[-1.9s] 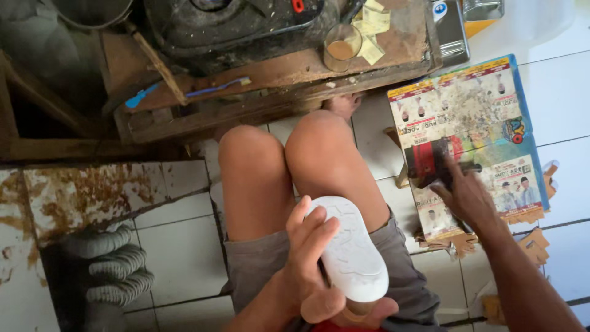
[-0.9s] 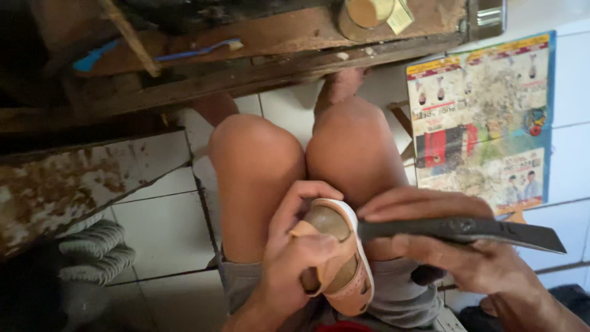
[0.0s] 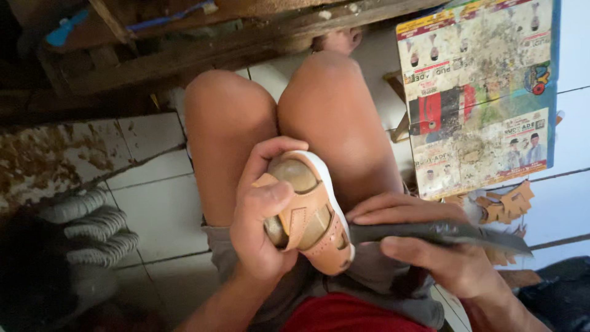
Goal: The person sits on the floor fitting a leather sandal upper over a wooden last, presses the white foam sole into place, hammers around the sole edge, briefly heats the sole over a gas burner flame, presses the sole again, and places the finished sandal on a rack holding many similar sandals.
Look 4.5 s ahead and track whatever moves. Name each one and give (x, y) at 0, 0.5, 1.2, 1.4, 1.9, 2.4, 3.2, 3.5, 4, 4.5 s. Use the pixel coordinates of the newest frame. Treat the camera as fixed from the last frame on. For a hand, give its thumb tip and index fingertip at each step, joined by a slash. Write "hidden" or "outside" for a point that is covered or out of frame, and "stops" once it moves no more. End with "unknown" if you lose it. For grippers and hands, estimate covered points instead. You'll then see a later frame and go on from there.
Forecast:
tan sandal with white sole on a last: (309, 212) (311, 218) (322, 233) (321, 224) (309, 233) (319, 232) (314, 230) (311, 227) (299, 216) (303, 222)
black cobbler's hammer: (438, 234) (448, 271) (446, 171) (426, 145) (434, 173) (459, 224) (443, 257) (448, 281) (431, 259) (453, 242)
left hand: (275, 187)/(296, 147) (239, 184)/(272, 153) (342, 279)/(341, 219) (338, 264)/(328, 214) (319, 240)/(323, 201) (321, 213)/(324, 183) (314, 201)/(318, 180) (304, 198)/(318, 186) (307, 203)/(309, 182) (296, 191)/(313, 182)
right hand: (395, 251)/(371, 229) (417, 279)/(380, 240) (427, 203)/(378, 196) (398, 190)/(358, 189) (387, 208)/(356, 195) (399, 235)/(379, 211) (386, 260)/(371, 230) (394, 281)/(376, 248) (369, 263)/(356, 233) (392, 253)/(376, 226)

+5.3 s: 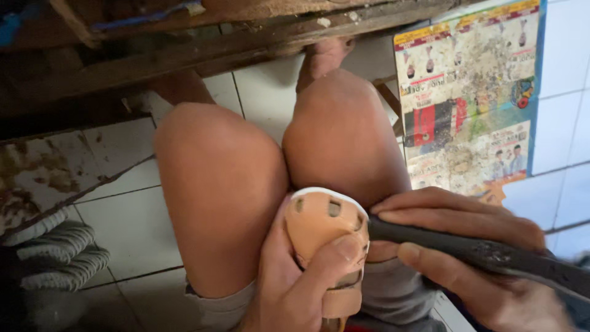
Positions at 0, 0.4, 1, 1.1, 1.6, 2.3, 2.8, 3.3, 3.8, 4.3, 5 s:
tan sandal with white sole on a last: (329, 254) (331, 263) (327, 251) (329, 248) (337, 249) (342, 249) (242, 224) (265, 183) (262, 176) (255, 203) (291, 228)
black cobbler's hammer: (479, 255) (483, 285) (475, 244) (482, 250) (493, 222) (490, 227) (464, 227) (447, 272) (421, 265) (450, 261) (457, 238)
left hand: (347, 245)/(340, 213) (331, 227)/(337, 202) (349, 256)/(332, 216) (353, 262)/(337, 212) (362, 280)/(348, 233) (367, 283)/(347, 230) (256, 299)/(140, 130) (262, 172)/(213, 134) (251, 163)/(261, 140) (296, 216)/(279, 164) (338, 249)/(253, 178)
right hand: (409, 245)/(389, 216) (412, 285)/(394, 250) (424, 256)/(389, 227) (421, 260)/(386, 231) (444, 258)/(396, 238) (426, 252)/(384, 227) (460, 232)/(396, 205) (392, 254)/(369, 209) (386, 265)/(359, 216) (394, 268)/(362, 239) (398, 254)/(365, 228)

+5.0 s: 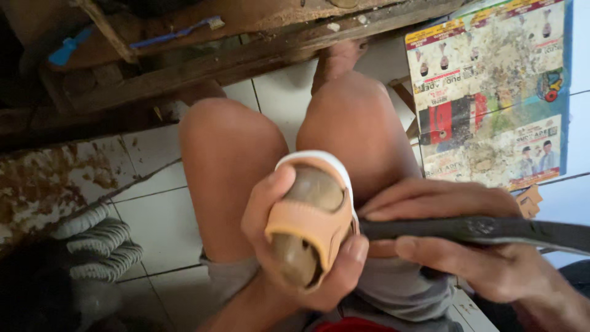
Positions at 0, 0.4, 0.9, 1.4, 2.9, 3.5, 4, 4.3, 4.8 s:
tan sandal with white sole on a last: (312, 217) (311, 251) (310, 239) (311, 234) (322, 235) (335, 227) (398, 237) (410, 227) (415, 271)
black cobbler's hammer: (475, 231) (495, 252) (462, 240) (457, 236) (484, 269) (476, 218) (452, 142) (484, 170) (484, 170)
left hand: (356, 238)/(277, 171) (285, 254)/(278, 170) (295, 249)/(307, 182) (310, 248)/(316, 178) (309, 243)/(313, 168) (359, 267)/(338, 174) (440, 309)/(400, 178) (456, 294)/(403, 163) outside/(443, 224)
right hand: (416, 246)/(383, 222) (458, 272)/(406, 243) (401, 256)/(371, 234) (385, 247)/(361, 216) (428, 282)/(398, 251) (427, 215)/(401, 195) (442, 138)/(459, 120) (416, 272)/(459, 196) outside/(428, 177)

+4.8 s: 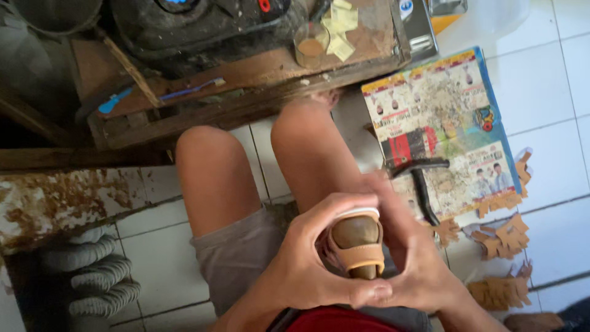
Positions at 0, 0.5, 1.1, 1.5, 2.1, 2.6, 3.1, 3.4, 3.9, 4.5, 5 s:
tan sandal with white sole on a last: (355, 244) (356, 282) (380, 264) (368, 249) (369, 154) (374, 150) (374, 213) (373, 236) (406, 142) (435, 122) (436, 117)
left hand: (380, 287)/(371, 206) (389, 325)/(375, 246) (340, 238)/(369, 215) (307, 189)/(327, 175) (391, 174)/(387, 125) (384, 174)/(374, 123) (381, 240)/(353, 160) (373, 258)/(341, 200) (359, 205)/(324, 147) (335, 189)/(339, 168) (333, 186)/(339, 168)
right hand: (362, 297)/(366, 179) (361, 314)/(350, 231) (411, 311)/(369, 204) (359, 299)/(379, 242) (381, 151)/(371, 120) (373, 157)/(378, 114) (391, 227)/(415, 208) (390, 257)/(409, 233) (411, 168)/(427, 150) (449, 132)/(479, 120) (436, 124)/(436, 127)

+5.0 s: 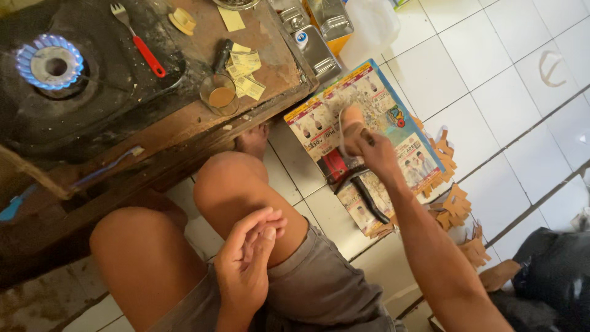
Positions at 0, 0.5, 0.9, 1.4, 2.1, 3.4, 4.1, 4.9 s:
tan sandal with white sole on a last: (353, 129) (338, 108) (200, 236) (192, 281) (179, 294) hidden hidden hidden
left hand: (269, 231)/(270, 212) (274, 216)/(266, 190) (204, 238)/(191, 187) (214, 297)/(194, 243) (225, 303)/(180, 230) unknown
right hand: (355, 136)/(357, 137) (357, 127)/(324, 127) (302, 250)/(289, 192) (287, 255)/(249, 213) (267, 250)/(232, 226) outside unknown

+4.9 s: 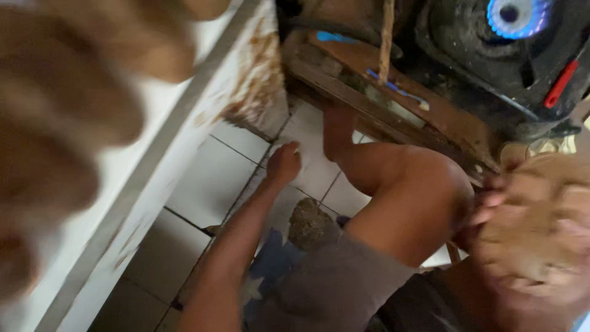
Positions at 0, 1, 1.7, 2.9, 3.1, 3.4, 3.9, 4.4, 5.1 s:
soleless tan sandal upper on a last: (539, 226) (550, 159) (537, 135) outside outside outside outside outside outside
white foam sole: hidden (309, 172) outside outside outside outside outside (462, 208) (459, 150)
left hand: (300, 152)/(300, 142) (310, 166)/(299, 161) (457, 24)/outside (501, 0)/outside (501, 12)/outside outside (527, 23)/outside (455, 193)/(464, 179) (445, 119)/(474, 107)
right hand: (560, 201)/(507, 188) outside/(549, 127) outside/(588, 90) outside outside outside outside outside outside

